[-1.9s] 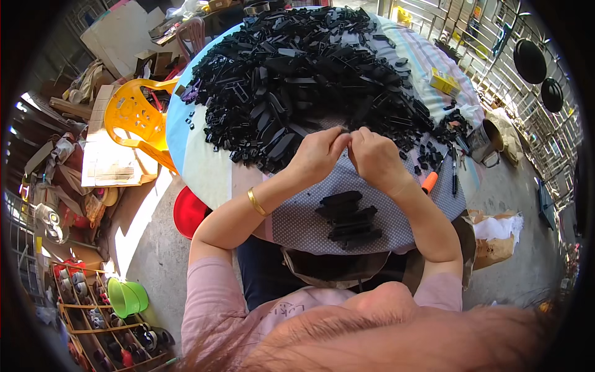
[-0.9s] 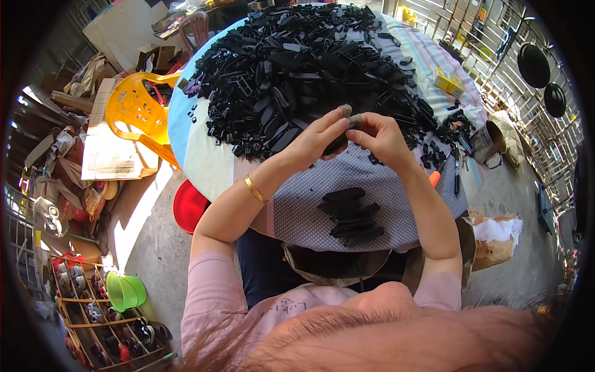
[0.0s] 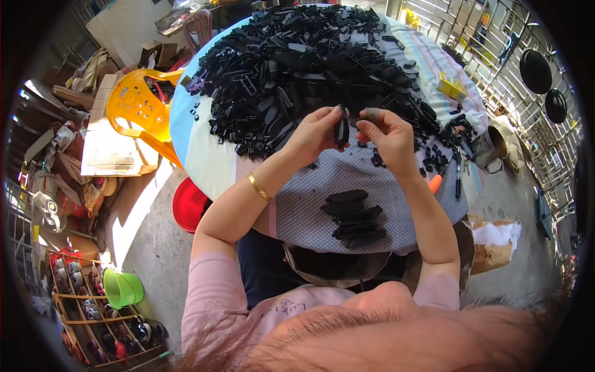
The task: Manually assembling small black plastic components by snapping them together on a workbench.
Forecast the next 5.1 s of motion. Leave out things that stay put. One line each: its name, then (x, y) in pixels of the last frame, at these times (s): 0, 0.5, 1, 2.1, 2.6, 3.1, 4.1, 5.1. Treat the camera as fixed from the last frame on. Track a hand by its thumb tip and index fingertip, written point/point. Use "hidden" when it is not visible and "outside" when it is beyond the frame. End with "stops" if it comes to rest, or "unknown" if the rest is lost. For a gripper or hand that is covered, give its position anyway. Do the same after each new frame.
long black plastic piece: (341, 128) (342, 139) (339, 140) (348, 188) stops
long black plastic piece: hidden hidden hidden (351, 130) (355, 139) (351, 131) (352, 143) (343, 144)
small black plastic clip: (356, 120) (356, 136) hidden hidden hidden hidden hidden hidden
small black plastic clip: hidden hidden hidden hidden (389, 116) (363, 126) hidden hidden
left hand: (334, 108)/(347, 115) (344, 119)/(345, 123) (340, 118)/(333, 116) (350, 129)/(356, 119) (353, 132)/(359, 119) (351, 125)/(356, 122) (351, 129)/(349, 137) (345, 118)/(362, 135)
right hand: (360, 124)/(359, 113) (350, 141)/(355, 135) (340, 161)/(346, 154) (382, 122)/(377, 114) (386, 117)/(382, 111) (364, 128)/(362, 124) (362, 141)/(367, 140) (389, 129)/(392, 121)

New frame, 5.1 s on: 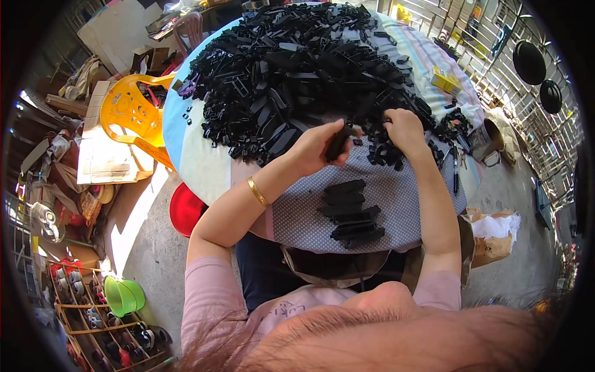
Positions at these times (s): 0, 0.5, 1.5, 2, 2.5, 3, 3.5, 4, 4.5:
long black plastic piece: (337, 142) (332, 135) (337, 133) (338, 137) (338, 137) (347, 152) (343, 176) stops
long black plastic piece: hidden hidden hidden hidden hidden hidden (348, 113) (338, 117) (348, 131)
small black plastic clip: (386, 120) (358, 122) (352, 124) (349, 133) hidden hidden hidden hidden hidden
small black plastic clip: hidden hidden hidden hidden hidden hidden hidden (361, 137) (356, 122)
left hand: (339, 116)/(357, 133) (329, 114)/(345, 123) (331, 111)/(342, 118) (339, 116)/(344, 123) (342, 126)/(336, 127) (358, 162)/(346, 154) (348, 133)/(338, 105) (341, 130)/(339, 114) (349, 130)/(350, 124)
right hand: (384, 125)/(387, 117) (362, 126)/(361, 107) (355, 129)/(359, 117) (351, 138)/(353, 125) (343, 156)/(349, 154) (377, 112)/(366, 95) (349, 119)/(354, 95) (358, 138)/(358, 128) (358, 128)/(357, 119)

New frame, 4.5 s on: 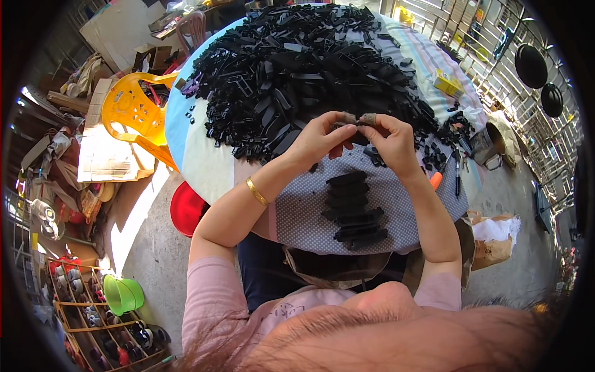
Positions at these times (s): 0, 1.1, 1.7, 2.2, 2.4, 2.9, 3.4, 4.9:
long black plastic piece: (351, 133) (350, 138) (353, 143) (343, 145) (345, 149) (361, 183) hidden (340, 143)
left hand: (353, 131)/(353, 125) (349, 129)/(348, 122) (351, 134)/(350, 138) (348, 124)/(357, 115) (352, 128)/(358, 117) (367, 199)/(370, 184) (367, 162)/(372, 158) (343, 120)/(338, 121)
right hand: (361, 130)/(361, 121) (358, 138)/(363, 136) (354, 146)/(360, 146) (360, 142)/(363, 126) (355, 144)/(351, 132) (390, 126)/(390, 118) (363, 127)/(365, 119) (349, 146)/(356, 144)

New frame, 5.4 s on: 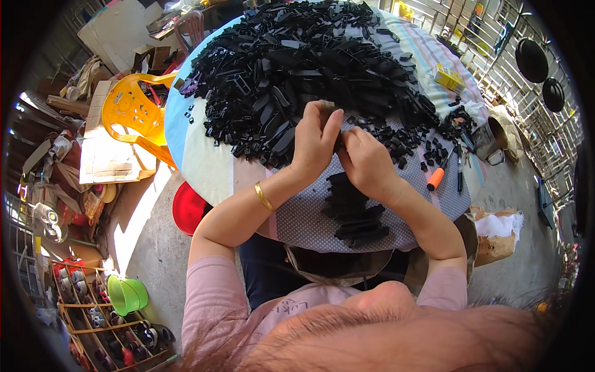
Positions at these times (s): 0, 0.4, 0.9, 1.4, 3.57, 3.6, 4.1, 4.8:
long black plastic piece: (337, 138) (350, 148) hidden hidden hidden hidden hidden hidden
long black plastic piece: hidden hidden (350, 119) (349, 130) (346, 146) (347, 146) (345, 148) (348, 157)
left hand: (337, 113)/(329, 112) (366, 156)/(362, 146) (345, 120)/(351, 115) (348, 123)/(352, 122) (350, 127)/(352, 133) (349, 125)/(352, 130) (353, 130)/(361, 113) (360, 143)/(363, 128)
right hand: (339, 155)/(343, 147) (401, 110)/(405, 101) (357, 130)/(357, 119) (388, 131)/(389, 125) (354, 143)/(358, 141) (353, 142)/(358, 140) (358, 142)/(353, 132) (394, 111)/(407, 94)

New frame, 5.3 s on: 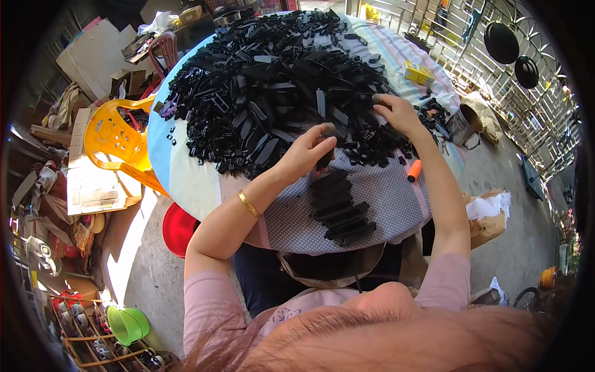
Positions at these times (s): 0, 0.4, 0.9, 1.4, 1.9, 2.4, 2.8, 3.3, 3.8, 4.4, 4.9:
long black plastic piece: (324, 155) (323, 144) (321, 134) (322, 135) (323, 139) (321, 144) (321, 144) (318, 140) (321, 144) (315, 144) (345, 187)
small black plastic clip: hidden hidden (336, 115) (332, 125) (330, 128) (331, 132) (331, 136) (332, 141) hidden hidden hidden
left hand: (332, 141)/(334, 132) (317, 126)/(326, 127) (310, 119)/(323, 118) (311, 118)/(321, 117) (315, 121)/(321, 119) (319, 128)/(316, 128) (320, 127)/(319, 128) (314, 122)/(315, 125) (322, 129)/(320, 127) (314, 122)/(314, 123) (357, 204)/(353, 188)
right hand: (375, 108)/(375, 99) (368, 142)/(365, 133) (343, 112)/(335, 102) (331, 129)/(336, 132) (329, 130)/(335, 137) (329, 156)/(333, 148) (330, 145)/(334, 141) (334, 149)/(341, 147) (329, 149)/(336, 146) (326, 170)/(333, 155) (384, 119)/(384, 106)

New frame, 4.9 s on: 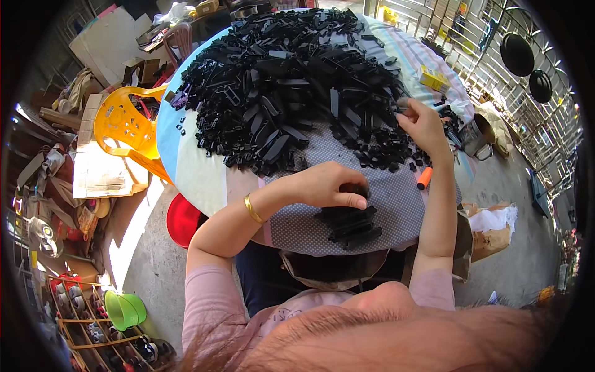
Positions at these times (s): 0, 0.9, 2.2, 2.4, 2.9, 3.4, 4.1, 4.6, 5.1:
long black plastic piece: hidden (342, 142) (339, 146) (337, 147) (332, 151) (338, 150) (329, 143) (326, 132) (322, 127)
left hand: (366, 208)/(362, 191) (338, 130)/(346, 120) (336, 128)/(345, 123) (334, 127)/(344, 126) (340, 136)/(341, 136) (342, 134)/(343, 138) (337, 128)/(345, 133) (340, 134)/(336, 133) (335, 125)/(335, 130)
right hand: (398, 123)/(398, 109) (374, 129)/(365, 121) (351, 135)/(357, 133) (350, 135)/(355, 133) (342, 148)/(350, 150) (343, 148)/(351, 148) (385, 126)/(386, 118) (346, 141)/(344, 135) (349, 130)/(349, 124)

